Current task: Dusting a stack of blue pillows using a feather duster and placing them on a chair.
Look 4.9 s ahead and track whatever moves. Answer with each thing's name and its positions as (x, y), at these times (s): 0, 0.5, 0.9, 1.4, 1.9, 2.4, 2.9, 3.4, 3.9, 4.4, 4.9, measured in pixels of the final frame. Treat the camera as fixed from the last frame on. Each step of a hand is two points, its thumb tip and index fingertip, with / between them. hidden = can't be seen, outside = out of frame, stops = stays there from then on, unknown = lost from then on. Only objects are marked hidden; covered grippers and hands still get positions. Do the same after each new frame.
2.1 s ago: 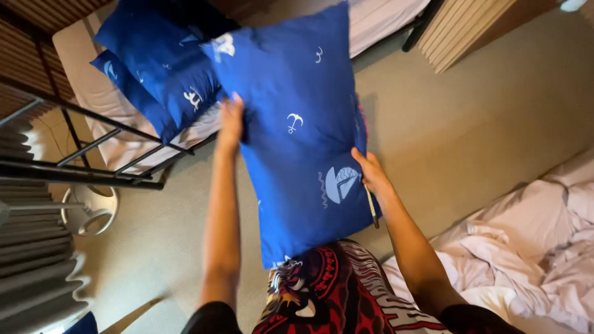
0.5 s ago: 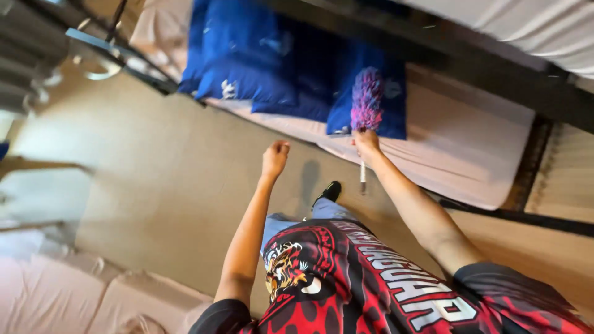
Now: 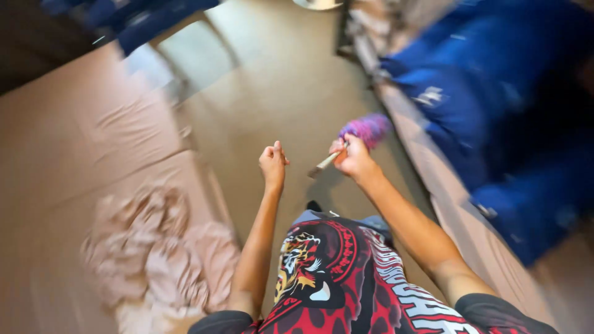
pink and purple feather duster: (360, 135) (212, 73) (129, 52) (69, 10) outside outside outside outside outside outside outside
left hand: (276, 143)/(282, 153) (170, 185)/(182, 187) (105, 142)/(136, 140) (77, 99)/(74, 98) outside outside outside outside outside outside outside
right hand: (345, 134)/(344, 140) (222, 142)/(224, 148) (168, 113)/(172, 125) (132, 75)/(140, 92) (64, 20)/(66, 31) outside outside outside outside outside outside

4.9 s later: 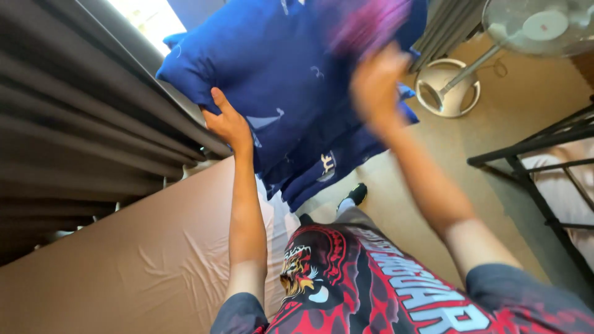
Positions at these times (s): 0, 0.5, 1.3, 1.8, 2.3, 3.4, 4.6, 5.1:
pink and purple feather duster: (369, 26) (434, 7) (414, 34) (339, 36) (390, 31) (329, 48) (350, 98) (522, 60)
blue pillow with anchor and sailboat print: (288, 70) (293, 70) (309, 82) (288, 97) (297, 91) (281, 120) (310, 44) (343, 48)
left hand: (215, 90)/(210, 92) (205, 110)/(211, 114) outside (278, 9)/(273, 10) outside/(275, 36) (290, 1)/(284, 7) (367, 29)/(325, 39) (327, 94)/(327, 87)
right hand: (372, 58)/(374, 51) (432, 21)/(437, 17) (405, 80)/(404, 85) (379, 94)/(379, 97) (394, 84)/(394, 94) (368, 117)/(366, 122) (404, 50)/(391, 53) (467, 81)/(441, 90)

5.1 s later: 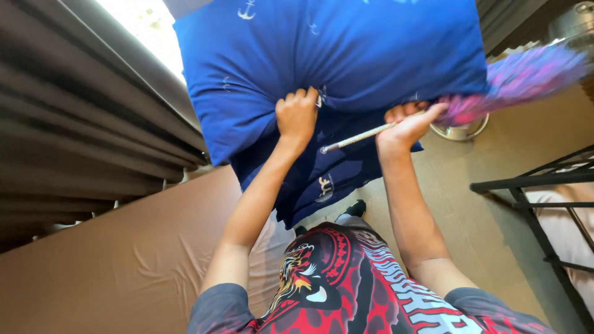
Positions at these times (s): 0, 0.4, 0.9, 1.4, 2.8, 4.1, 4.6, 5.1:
pink and purple feather duster: (501, 88) (468, 71) (248, 74) (216, 73) (392, 23) (354, 52) (399, 71) (384, 83)
blue pillow with anchor and sailboat print: (329, 56) (336, 64) (339, 70) (334, 66) (300, 65) (290, 77) (318, 72) (316, 94)
left hand: (312, 98)/(313, 91) (259, 81)/(227, 66) (233, 85)/(202, 79) (242, 88)/(207, 88) (284, 20)/outside (260, 25)/(246, 4) (256, 54)/(222, 44) (231, 65)/(237, 66)
right hand: (448, 103)/(423, 109) (402, 117)/(390, 124) (302, 132)/(302, 136) (283, 114)/(285, 120) (394, 71)/(385, 73) (366, 99)/(366, 97) (383, 105)/(380, 106) (361, 112)/(359, 116)

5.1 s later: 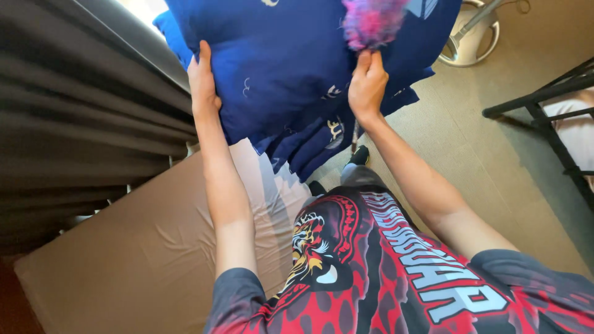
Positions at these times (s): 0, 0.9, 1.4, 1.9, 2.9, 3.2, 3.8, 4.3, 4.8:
pink and purple feather duster: (373, 23) (271, 21) (351, 43) (286, 46) (437, 69) outside outside outside (361, 14)
blue pillow with anchor and sailboat print: (302, 56) (265, 64) (247, 67) (241, 66) (256, 45) (262, 36) (268, 52) (268, 43) (273, 39)
left hand: (203, 46)/(211, 46) (227, 41)/(218, 24) (224, 33)/(205, 11) (202, 40)/(179, 24) (58, 89)/(71, 104) (101, 114)/(90, 95) (177, 62)/(160, 79) (176, 55)/(172, 63) (175, 59)/(170, 73)
right hand: (354, 63)/(353, 69) (285, 46)/(286, 50) (354, 87)/(352, 91) (332, 100)/(333, 100) outside outside (312, 19)/(326, 23) outside (375, 82)/(381, 76)

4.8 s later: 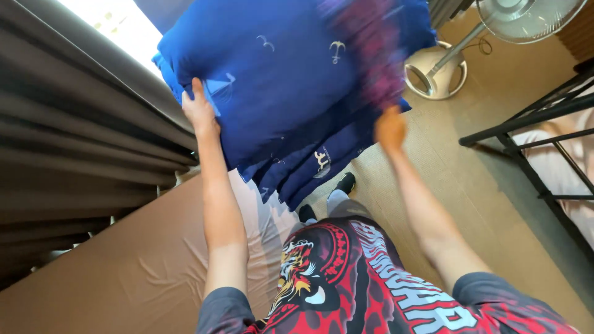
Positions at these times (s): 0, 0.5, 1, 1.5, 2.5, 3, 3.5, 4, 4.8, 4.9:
pink and purple feather duster: (373, 54) (280, 27) (298, 49) (469, 126) outside outside outside outside (534, 176) (525, 180)
blue pillow with anchor and sailboat print: (292, 65) (296, 66) (293, 64) (379, 7) outside outside outside outside hidden hidden
left hand: (198, 71)/(188, 84) (208, 92)/(196, 102) (205, 92)/(196, 105) (352, 41)/(355, 42) outside outside outside outside/(591, 234) (475, 247)/(475, 241) (459, 261)/(459, 255)
right hand: (380, 115)/(387, 111) (347, 71)/(353, 76) (355, 103)/(359, 112) (448, 151)/(435, 164) outside outside outside outside (551, 226)/(546, 231) (539, 230)/(533, 237)

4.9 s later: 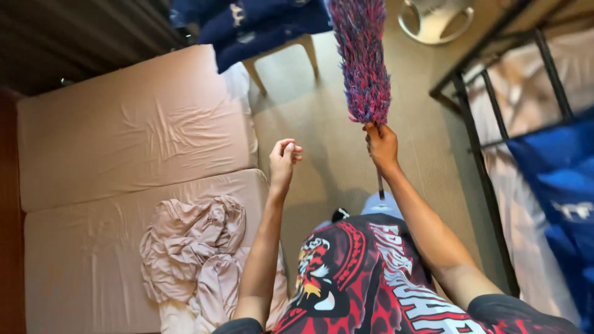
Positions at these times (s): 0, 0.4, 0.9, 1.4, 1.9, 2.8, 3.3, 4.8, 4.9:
pink and purple feather duster: (364, 67) (304, 62) outside outside outside (322, 7) (343, 9) hidden outside
blue pillow with ship wheel and sailboat print: hidden outside outside (198, 2) (161, 1) (197, 46) (252, 51) (225, 61) (237, 60)
left hand: (290, 146)/(294, 142) (255, 162)/(260, 171) (181, 128)/(193, 133) (91, 35)/(81, 49) (51, 45)/(46, 38) (141, 96)/(154, 105) (203, 100)/(206, 106) (114, 69)/(138, 74) (121, 79)/(137, 84)
right hand: (370, 125)/(364, 132) (319, 120)/(319, 127) (294, 42)/(298, 51) outside/(321, 3) outside (321, 41)/(321, 53) (342, 27)/(346, 33) unknown

